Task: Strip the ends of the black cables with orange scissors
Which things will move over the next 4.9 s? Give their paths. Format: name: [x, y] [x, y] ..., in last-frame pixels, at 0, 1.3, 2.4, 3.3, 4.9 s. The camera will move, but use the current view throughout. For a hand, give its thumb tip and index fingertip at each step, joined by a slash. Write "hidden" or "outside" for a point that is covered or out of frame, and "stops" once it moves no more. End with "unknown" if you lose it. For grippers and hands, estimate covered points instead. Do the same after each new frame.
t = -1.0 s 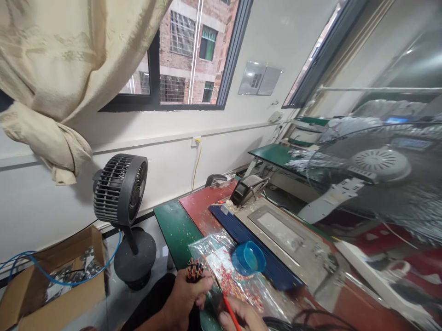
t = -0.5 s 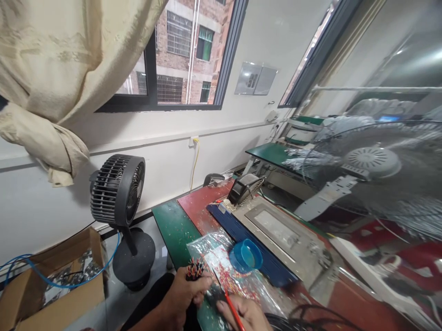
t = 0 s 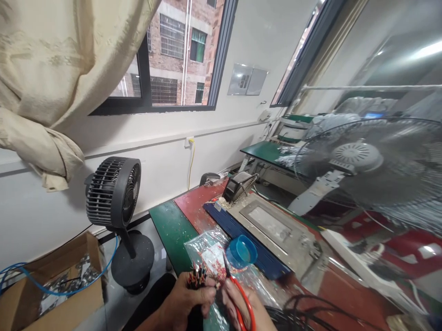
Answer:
bundle of black cables: [197, 280] [200, 288] [198, 288] [194, 283] [187, 279]
orange-handled scissors: [233, 290] [230, 296] [227, 296] [227, 292] [245, 298]
left hand: [215, 289]/[215, 295] [218, 296]/[218, 310] [214, 294]/[216, 302] [212, 286]/[212, 299] [200, 274]/[203, 282]
right hand: [225, 276]/[224, 304] [222, 285]/[216, 310] [218, 287]/[213, 315] [215, 290]/[219, 311] [235, 305]/[227, 288]

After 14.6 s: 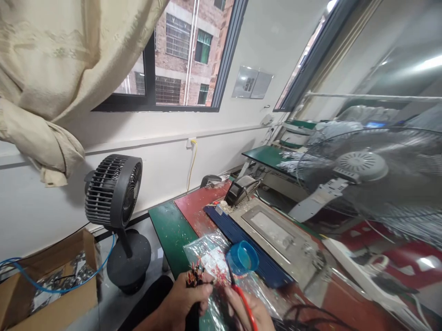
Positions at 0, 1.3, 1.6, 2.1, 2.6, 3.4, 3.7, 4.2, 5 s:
bundle of black cables: [195, 279] [199, 290] stops
left hand: [212, 284]/[211, 284] [216, 300]/[217, 313] [215, 296]/[214, 309] [215, 296]/[214, 308] [214, 295]/[215, 308] [213, 307]/[213, 319] [213, 308]/[214, 315] [214, 307]/[214, 312] [213, 304]/[212, 313]

